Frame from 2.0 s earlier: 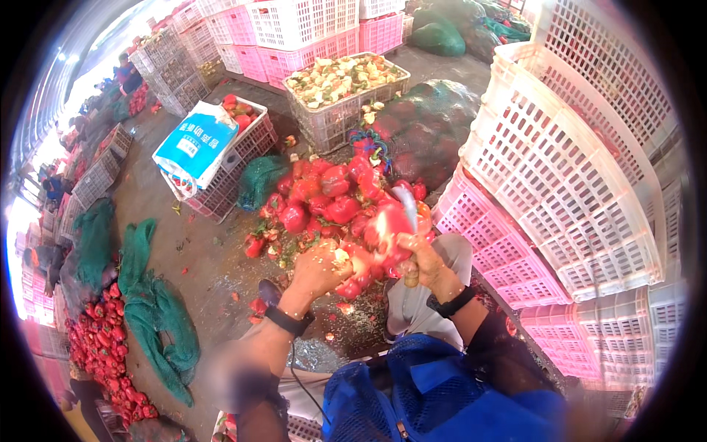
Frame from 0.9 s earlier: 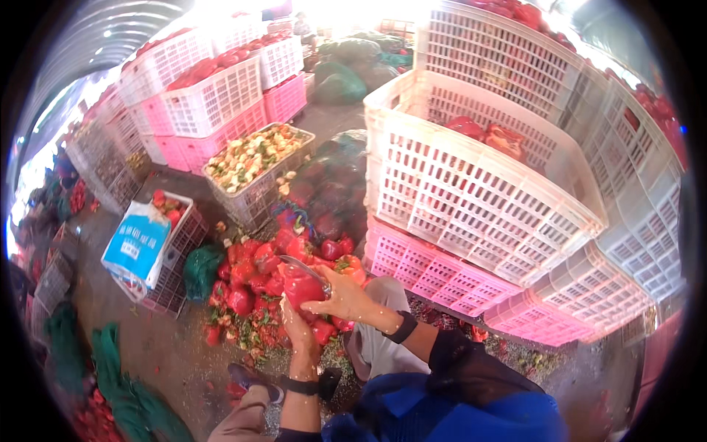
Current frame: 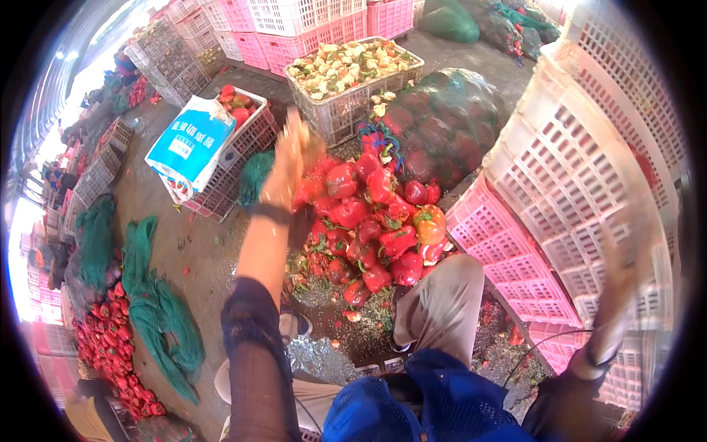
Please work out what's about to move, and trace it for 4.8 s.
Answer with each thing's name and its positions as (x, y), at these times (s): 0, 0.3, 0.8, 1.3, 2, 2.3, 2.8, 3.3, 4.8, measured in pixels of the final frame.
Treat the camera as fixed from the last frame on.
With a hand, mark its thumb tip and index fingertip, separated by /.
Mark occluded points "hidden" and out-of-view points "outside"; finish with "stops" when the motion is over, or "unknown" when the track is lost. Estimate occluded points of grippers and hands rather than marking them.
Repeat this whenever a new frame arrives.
curved knife: (478, 238) (499, 239) (494, 235) (429, 189) (371, 216) (330, 284) (362, 249) (332, 291) hidden
blemished orange-red bell pepper: (380, 185) (380, 185) (378, 189) (376, 208) (323, 268) (328, 281) (348, 290) (335, 295) (311, 293)
left hand: (291, 112)/(299, 139) (353, 179)/(342, 155) (381, 202)/(371, 185) (377, 236)/(357, 204) (320, 290)/(288, 263) (331, 287)/(316, 269) (338, 292)/(327, 275) (327, 299)/(320, 282) (288, 300)/(281, 284)
right hand: (618, 223)/(647, 198) (482, 247)/(497, 222) (492, 239)/(495, 230) (415, 218)/(423, 194) (371, 240)/(382, 212) (355, 295)/(357, 276) (387, 255)/(385, 246) (359, 292)/(355, 282) (376, 298)/(383, 285)

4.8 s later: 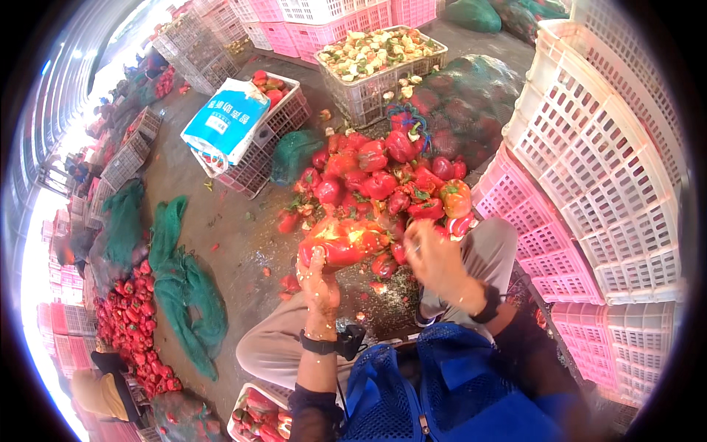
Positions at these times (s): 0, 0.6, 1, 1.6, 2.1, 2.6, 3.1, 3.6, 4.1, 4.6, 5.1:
curved knife: hidden (407, 199) (375, 215) (375, 233) (380, 251) (398, 231) (436, 196) (416, 192) (402, 208) (405, 55) (452, 175)
blemished orange-red bell pepper: (342, 243) (337, 246) (357, 250) (362, 254) (373, 249) (382, 244) (393, 231) (395, 221) (393, 242) (371, 249) outside
pale pepper core: hidden hidden hidden hidden hidden hidden (423, 208) (399, 210) (389, 226) hidden hidden
left hand: (320, 250)/(314, 237) (309, 250)/(322, 238) (336, 251)/(349, 244) (348, 235)/(365, 234) (346, 229)/(372, 231) (376, 239)/(379, 232) (363, 244)/(356, 231) (399, 240)/(379, 212) (397, 248)/(391, 248) (371, 240)/(364, 236) outside
right hand: (404, 248)/(411, 236) (398, 219)/(400, 213) (372, 250)/(364, 223) (370, 262)/(367, 250) (381, 273)/(381, 248) (390, 257)/(386, 235) (418, 217)/(425, 203) (399, 221)/(400, 199) (389, 230)/(387, 218) (383, 86)/(408, 70) (435, 191)/(438, 193)

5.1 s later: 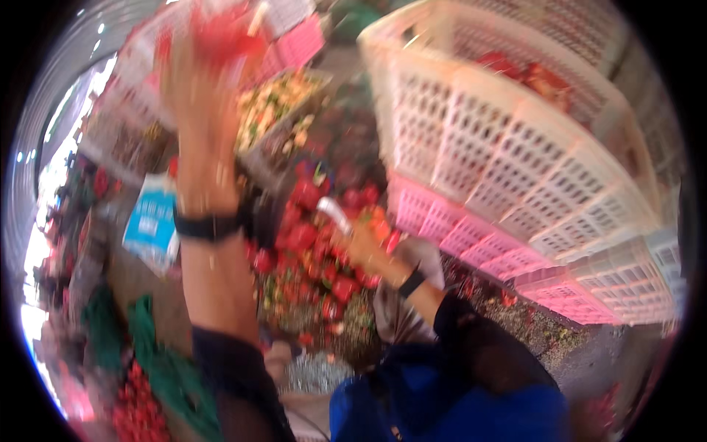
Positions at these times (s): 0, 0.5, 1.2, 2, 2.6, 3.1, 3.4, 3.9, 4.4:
curved knife: (338, 219) (384, 186) (356, 200) (345, 312) (309, 277) (308, 260) (324, 252) (326, 250) (336, 141)
large red bell pepper: hidden (314, 251) (333, 267) (319, 293) (307, 303) (309, 299) (312, 277) (316, 275) (318, 211)
pale pepper core with stem: hidden hidden hidden hidden hidden (310, 317) (304, 315) (297, 312) (291, 309)
left hand: (230, 69)/(193, 38) (319, 257)/(312, 249) (329, 266)/(327, 266) (310, 296)/(310, 296) (308, 308)/(299, 296) (282, 306)/(295, 292) (304, 297)/(318, 294) (313, 290)/(316, 286) (292, 306)/(294, 309)
right hand: (326, 242)/(331, 241) (380, 200)/(376, 199) (363, 223)/(367, 214) (357, 326)/(365, 316) (314, 308)/(314, 291) (319, 300)/(314, 286) (326, 294)/(331, 264) (330, 295)/(332, 261) (344, 213)/(344, 173)

